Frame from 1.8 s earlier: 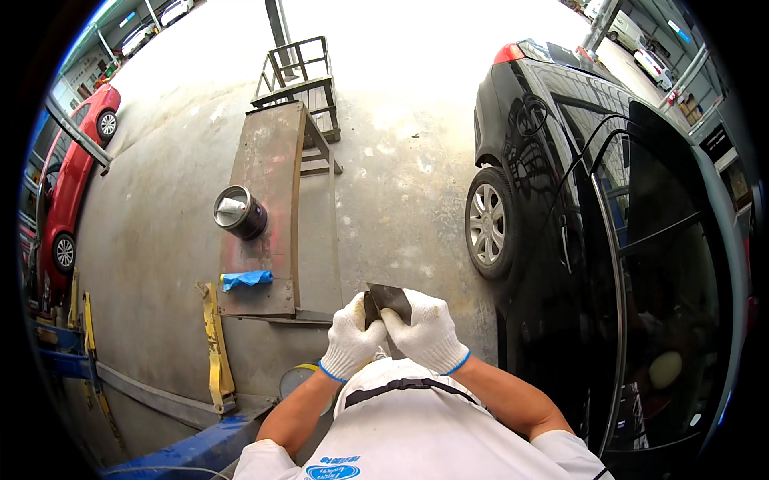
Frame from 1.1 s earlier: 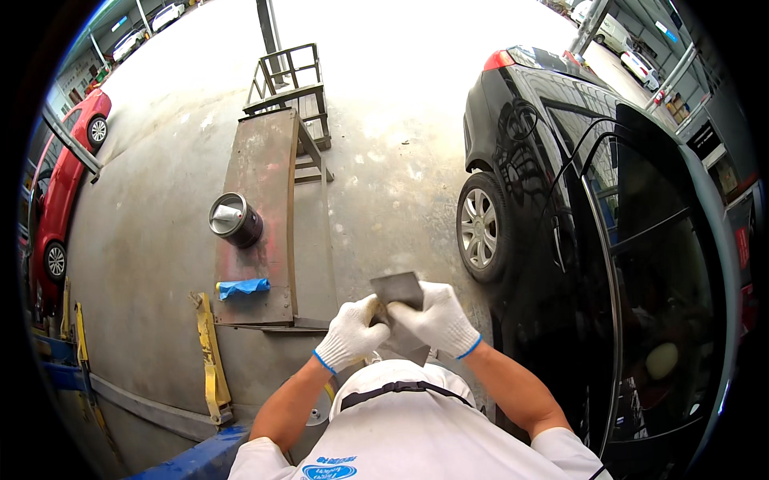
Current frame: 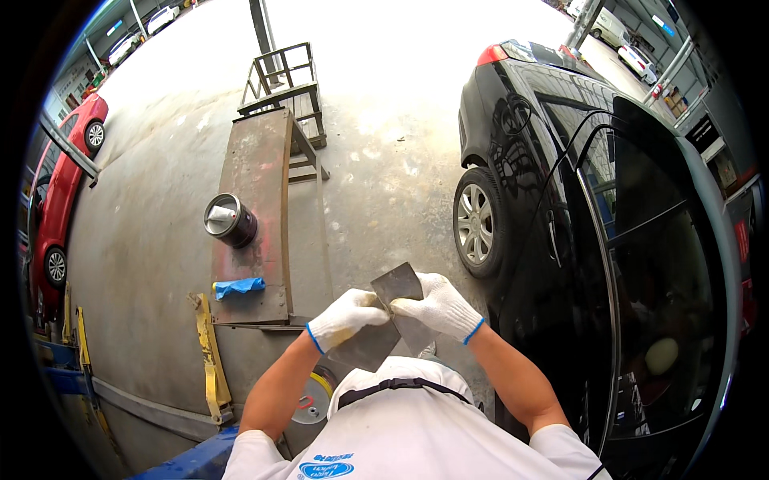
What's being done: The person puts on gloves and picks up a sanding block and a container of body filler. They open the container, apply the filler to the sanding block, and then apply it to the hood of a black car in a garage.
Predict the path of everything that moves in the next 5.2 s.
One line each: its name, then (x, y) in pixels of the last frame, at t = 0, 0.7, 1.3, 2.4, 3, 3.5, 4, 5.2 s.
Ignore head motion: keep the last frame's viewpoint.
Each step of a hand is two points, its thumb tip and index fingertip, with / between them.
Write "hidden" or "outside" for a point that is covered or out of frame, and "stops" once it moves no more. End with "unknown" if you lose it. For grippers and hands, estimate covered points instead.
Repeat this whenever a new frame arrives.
wide metal putty spreader: (365, 341) (378, 289) (375, 322) (346, 278) (419, 188) (323, 214) (254, 238) (282, 243)
narrow metal putty spreader: (404, 302) (410, 287) (430, 249) (404, 259) (379, 192) (322, 183) (267, 193) (282, 260)
white hardener tube: (221, 214) (221, 214) (221, 214) (221, 214) (221, 214) (221, 214) (221, 214) (202, 223)
left hand: (384, 315)/(393, 310) (386, 307)/(383, 290) (376, 306)/(377, 303) (340, 259)/(349, 263) (409, 167)/(414, 174) (306, 205)/(319, 203) (257, 251)/(258, 254) (292, 253)/(291, 260)
right hand: (400, 295)/(399, 283) (399, 290)/(400, 284) (424, 244)/(427, 244) (408, 251)/(409, 264) (394, 195)/(387, 202) (313, 169)/(312, 177) (248, 186)/(253, 192) (209, 215)/(206, 216)

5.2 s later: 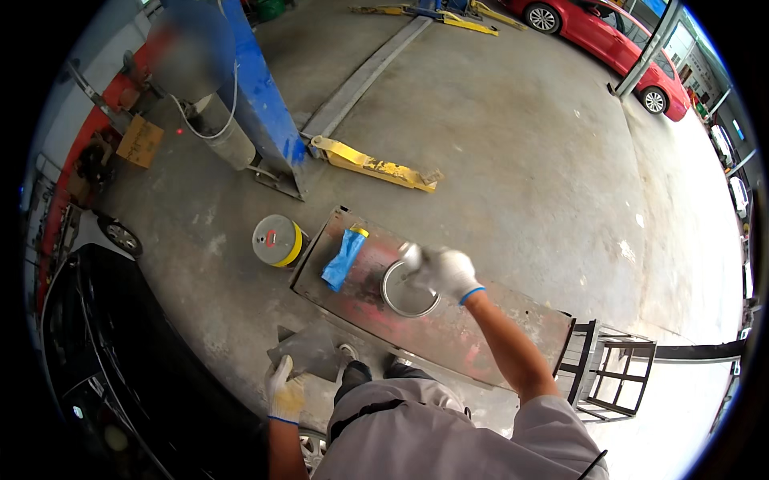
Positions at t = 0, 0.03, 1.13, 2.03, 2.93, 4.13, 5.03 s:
wide metal putty spreader: (312, 349) (312, 349) (314, 331) (326, 327) (392, 343) (307, 360) (325, 358)
narrow metal putty spreader: (292, 341) (290, 339) (338, 348) (347, 349) (381, 325) (424, 277) (409, 278)
white hardener tube: (415, 260) (429, 253) hidden hidden (470, 315) stops
round metal can lid: (410, 289) (410, 289) (411, 286) (473, 329) stops
left hand: (283, 356)/(289, 347) (282, 356)/(287, 347) (292, 342)/(298, 331) (304, 338)/(312, 328) (368, 344)/(374, 335) (289, 366)/(292, 358) (295, 360)/(307, 353)
right hand: (420, 275)/(429, 265) (426, 268)/(437, 261) (425, 314)/(426, 310) (497, 336)/(491, 338) (436, 348)/(409, 341) (430, 274)/(432, 270) (405, 281)/(411, 278)

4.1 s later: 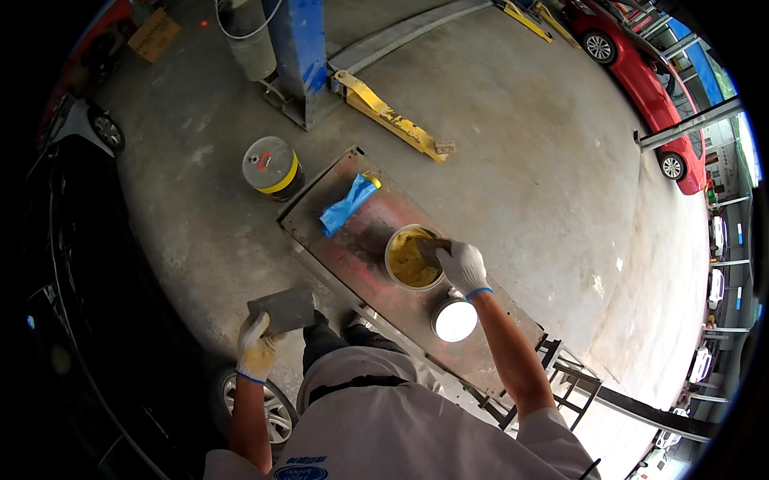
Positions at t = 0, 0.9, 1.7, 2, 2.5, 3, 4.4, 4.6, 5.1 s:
wide metal putty spreader: (284, 310) (305, 312) (384, 290) (388, 301) (395, 288) (352, 312) (314, 298) (297, 299) (302, 301)
narrow metal putty spreader: (433, 251) (412, 246) (471, 279) (434, 294) (463, 302) (403, 263) (285, 270) (280, 274) (280, 279)
round metal can lid: (455, 320) (455, 320) (455, 320) (455, 320) (455, 320) (455, 320) (448, 252) (423, 258) (427, 257)
left hand: (262, 313)/(267, 304) (272, 308)/(286, 303) (348, 267)/(353, 264) (370, 259)/(373, 257) (360, 251)/(366, 258) (314, 285)/(328, 280) (281, 285)/(290, 276) (270, 289)/(280, 280) (266, 292)/(276, 284)
right hand: (441, 249)/(442, 246) (407, 247)/(413, 246) (472, 298)/(465, 280) (457, 326)/(448, 316) (466, 310)/(459, 292) (423, 271)/(415, 264) (425, 287)/(423, 274) (407, 289)/(405, 277) (412, 275)/(413, 268)

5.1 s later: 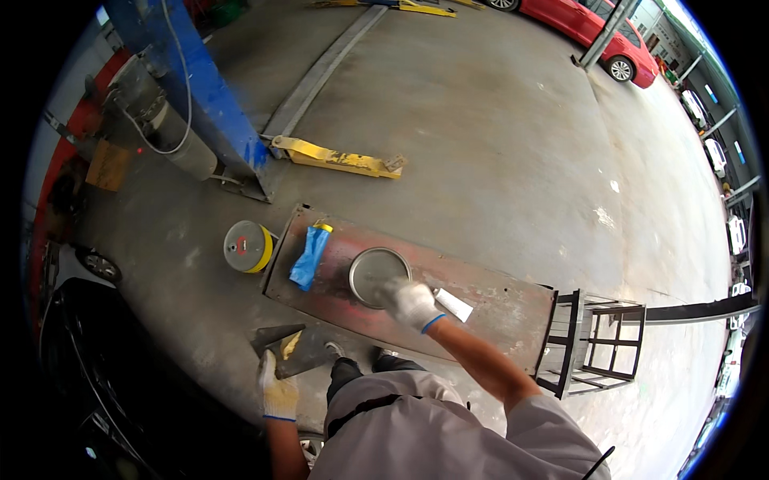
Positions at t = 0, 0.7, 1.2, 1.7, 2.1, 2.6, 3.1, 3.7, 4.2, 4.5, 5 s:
wide metal putty spreader: (297, 352) (301, 322) (344, 309) (344, 314) (346, 314) (345, 315) (344, 315) (330, 307) (277, 354) (248, 395) (199, 441)
narrow metal putty spreader: (272, 340) (272, 316) (309, 291) (311, 297) (314, 297) (312, 297) (311, 299) (290, 291) (253, 360) (237, 410) (192, 454)
white hardener tube: (453, 305) (424, 337) (381, 347) (377, 345) (376, 345) (373, 348) (373, 349) (400, 347) (403, 269) (400, 250) hidden
left hand: (263, 354)/(271, 345) (277, 335)/(278, 325) (310, 313)/(316, 306) (312, 318)/(321, 320) (313, 318)/(323, 320) (311, 319)/(322, 318) (311, 322)/(316, 315) (296, 316)/(301, 307) (281, 375)/(262, 368) (245, 420)/(246, 411) (203, 463)/(201, 459)
right hand: (383, 296)/(383, 289) (422, 323)/(412, 321) (376, 338)/(374, 335) (376, 332)/(371, 334) (374, 330)/(368, 335) (370, 330)/(365, 336) (369, 331)/(364, 339) (385, 319)/(375, 328) (394, 241)/(391, 241) (385, 202)/(381, 195) (211, 289)/(207, 286)

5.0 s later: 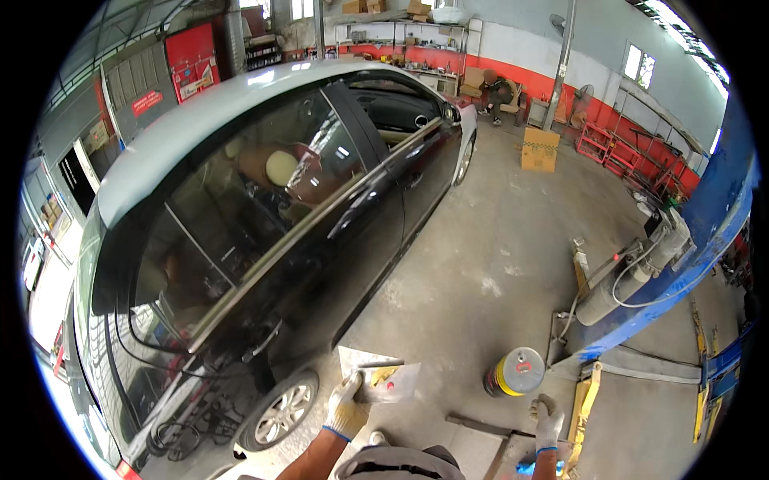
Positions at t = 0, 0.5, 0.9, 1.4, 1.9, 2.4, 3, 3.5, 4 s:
wide metal putty spreader: (389, 383) (382, 311) (404, 268) (389, 271) (384, 288) hidden hidden hidden (408, 267)
narrow metal putty spreader: (364, 360) (356, 295) (375, 255) (358, 266) (357, 278) hidden hidden hidden (388, 257)
black car front door: (421, 154) (421, 154) (421, 154) (421, 154) (421, 154) (421, 154) (410, 167) (432, 171) (472, 179)
left hand: (355, 375)/(358, 371) (355, 311)/(359, 306) (376, 270)/(377, 266) (369, 283)/(365, 279) (365, 290)/(365, 285) (384, 285)/(373, 274) (446, 255)/(422, 263) (430, 287)/(410, 289) (411, 273)/(397, 261)
right hand: (540, 404)/(540, 397) (500, 310)/(498, 307) (478, 262)/(477, 264) (459, 240)/(459, 249) (438, 222)/(439, 222) (421, 199)/(414, 191) (410, 202)/(406, 200) (454, 208)/(452, 208) (521, 223)/(518, 209)

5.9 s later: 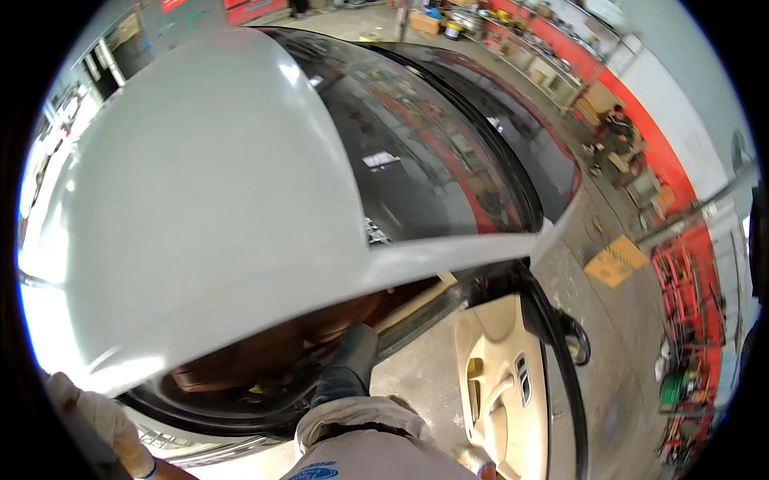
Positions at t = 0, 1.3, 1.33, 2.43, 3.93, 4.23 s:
wide metal putty spreader: hidden (226, 160) (220, 177) (171, 149) (108, 149) (118, 145)
narrow metal putty spreader: hidden (310, 80) (311, 75) (192, 120) (146, 86) (152, 67)
right hand: (469, 445)/(462, 444) (305, 60)/(284, 87) (310, 52)/(283, 85) (197, 118)/(194, 133) (157, 84)/(133, 85) (152, 113)/(113, 113)

